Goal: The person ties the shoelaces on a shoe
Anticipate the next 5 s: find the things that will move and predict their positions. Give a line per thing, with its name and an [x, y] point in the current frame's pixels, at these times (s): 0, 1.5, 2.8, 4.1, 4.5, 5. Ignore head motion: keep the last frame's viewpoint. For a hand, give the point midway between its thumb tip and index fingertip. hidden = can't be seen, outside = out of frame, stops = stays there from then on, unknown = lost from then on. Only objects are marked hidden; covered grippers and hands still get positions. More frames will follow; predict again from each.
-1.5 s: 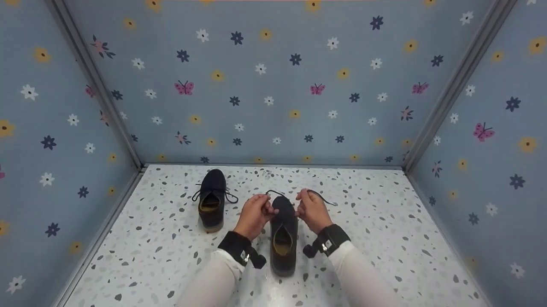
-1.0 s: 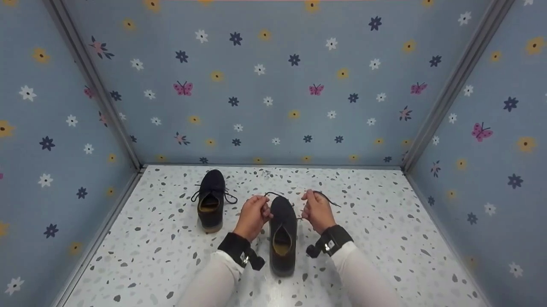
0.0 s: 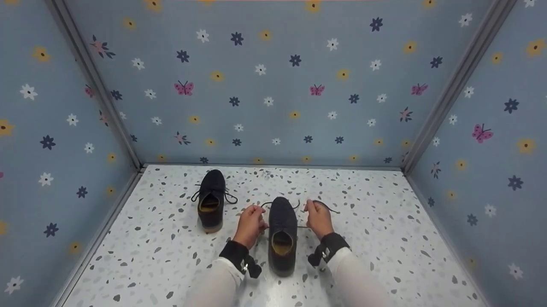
left hand: [258, 205] [255, 207] [247, 206] [254, 209] [256, 207] [263, 218]
right hand: [300, 201] [300, 206] [302, 206] [296, 198] [297, 196] [290, 191]

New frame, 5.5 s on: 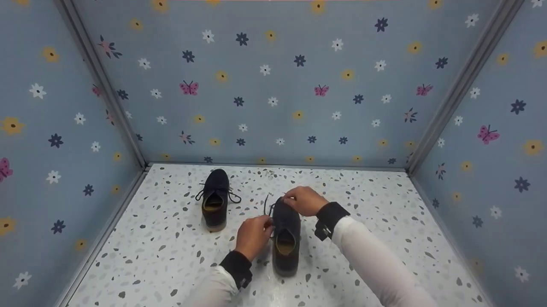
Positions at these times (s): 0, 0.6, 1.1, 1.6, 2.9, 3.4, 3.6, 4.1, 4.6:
left hand: [268, 222] [268, 218] [266, 215] [266, 216] [261, 211] [264, 211] [262, 212] [259, 211] [258, 213]
right hand: [278, 196] [290, 198] [280, 220] [274, 230] [283, 218] [285, 218] [285, 218] [285, 215] [287, 210]

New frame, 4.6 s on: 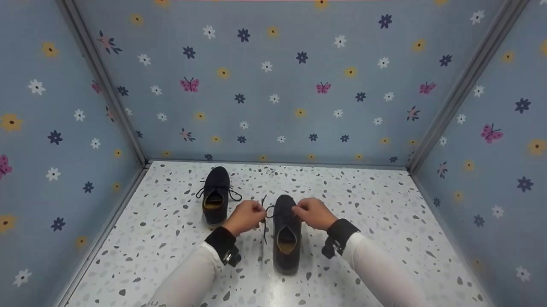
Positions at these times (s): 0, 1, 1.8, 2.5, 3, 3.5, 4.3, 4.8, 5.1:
left hand: [259, 211] [281, 228] [277, 225] [281, 207] [282, 211] [283, 213] [281, 212] stops
right hand: [288, 209] [293, 206] [291, 205] [292, 205] [291, 204] [289, 201] [298, 197] [291, 220] [287, 225]

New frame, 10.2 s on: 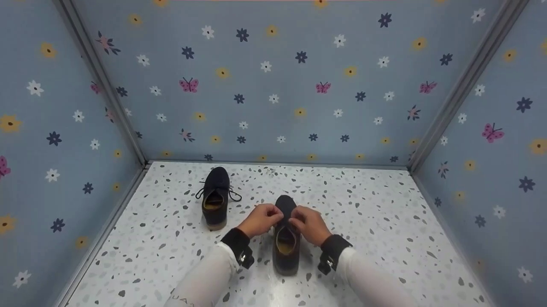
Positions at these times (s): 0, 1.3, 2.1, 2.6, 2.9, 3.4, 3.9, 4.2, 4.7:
right hand: [285, 216] [286, 215] [290, 224] [294, 214] [293, 212] [297, 210] [294, 213] [295, 213] [300, 211]

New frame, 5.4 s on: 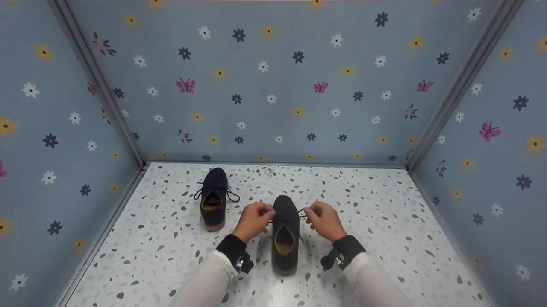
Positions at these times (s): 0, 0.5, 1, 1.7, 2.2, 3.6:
right hand: [300, 209] [301, 208] [305, 204] [302, 207] [308, 204] [310, 200]

